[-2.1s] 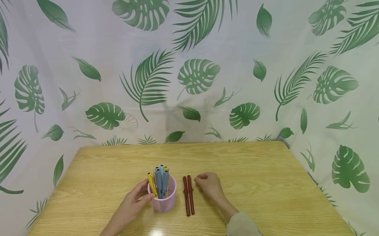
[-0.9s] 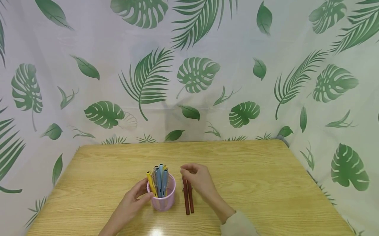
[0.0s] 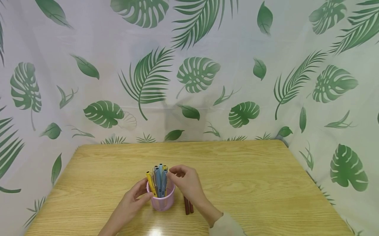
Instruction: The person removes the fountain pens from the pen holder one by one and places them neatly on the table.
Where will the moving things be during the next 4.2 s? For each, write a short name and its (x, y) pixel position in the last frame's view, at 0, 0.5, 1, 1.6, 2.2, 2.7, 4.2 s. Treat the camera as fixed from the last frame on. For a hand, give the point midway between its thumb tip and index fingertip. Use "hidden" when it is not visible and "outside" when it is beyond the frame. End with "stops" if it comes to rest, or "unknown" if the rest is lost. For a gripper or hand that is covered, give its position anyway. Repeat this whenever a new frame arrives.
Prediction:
slate blue fountain pen: (164, 184) (164, 185) (164, 185) (167, 182) (170, 177) (173, 174) (195, 168)
right hand: (176, 169) (172, 170) (173, 170) (177, 165) (181, 161) (184, 157) (206, 149)

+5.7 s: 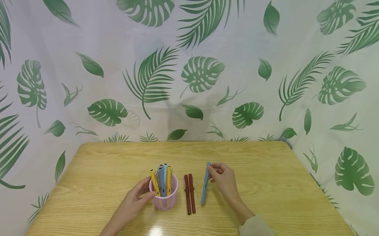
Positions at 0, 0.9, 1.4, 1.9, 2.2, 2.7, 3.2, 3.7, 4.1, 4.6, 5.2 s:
slate blue fountain pen: (205, 184) (202, 190) (201, 191) (201, 194) (200, 193) (198, 199) stops
right hand: (212, 163) (208, 167) (206, 169) (205, 170) (205, 170) (206, 170) (206, 168) (203, 164) (195, 161) (186, 161) (178, 164)

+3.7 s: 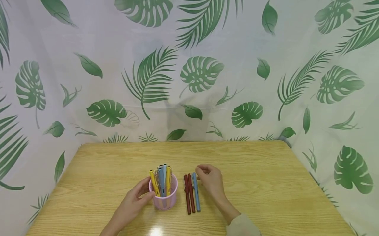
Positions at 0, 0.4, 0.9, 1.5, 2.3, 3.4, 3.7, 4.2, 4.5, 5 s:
right hand: (202, 164) (195, 161) (185, 161) (178, 164) (175, 168) (179, 168) (180, 167) (181, 167) (181, 167) (185, 165)

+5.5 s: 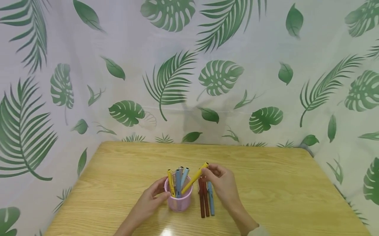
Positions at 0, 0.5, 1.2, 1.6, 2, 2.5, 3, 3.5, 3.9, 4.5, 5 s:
yellow fountain pen: (195, 178) (203, 173) (212, 171) (218, 172) (224, 174) (229, 176) (231, 180) (230, 184) (229, 189) (226, 192) (224, 193)
right hand: (207, 164) (216, 160) (225, 158) (230, 158) (235, 159) (238, 159) (240, 162) (237, 166) (235, 168) (233, 170) (230, 170)

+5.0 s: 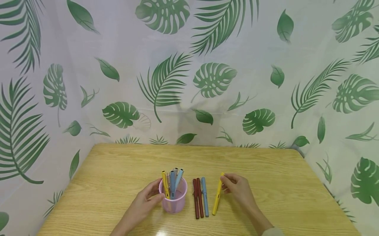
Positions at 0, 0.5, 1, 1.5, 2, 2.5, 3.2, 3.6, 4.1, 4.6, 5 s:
yellow fountain pen: (218, 194) (218, 196) (216, 195) (215, 195) (214, 196) (212, 201) stops
right hand: (225, 171) (222, 172) (219, 172) (218, 173) (217, 174) (219, 174) (214, 168) (206, 165) (196, 165) (189, 167) (186, 169)

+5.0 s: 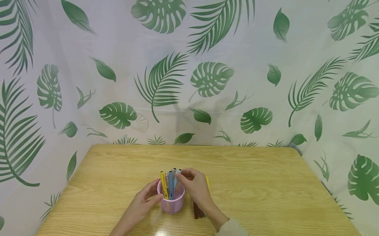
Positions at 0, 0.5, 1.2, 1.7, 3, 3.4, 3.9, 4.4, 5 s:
pale blue fountain pen: (175, 183) (175, 184) (178, 181) (183, 178) (198, 170) (208, 167) (218, 170) (224, 174) (230, 181)
right hand: (184, 169) (183, 171) (188, 168) (194, 164) (211, 156) (220, 155) (228, 157) (234, 160) (239, 165)

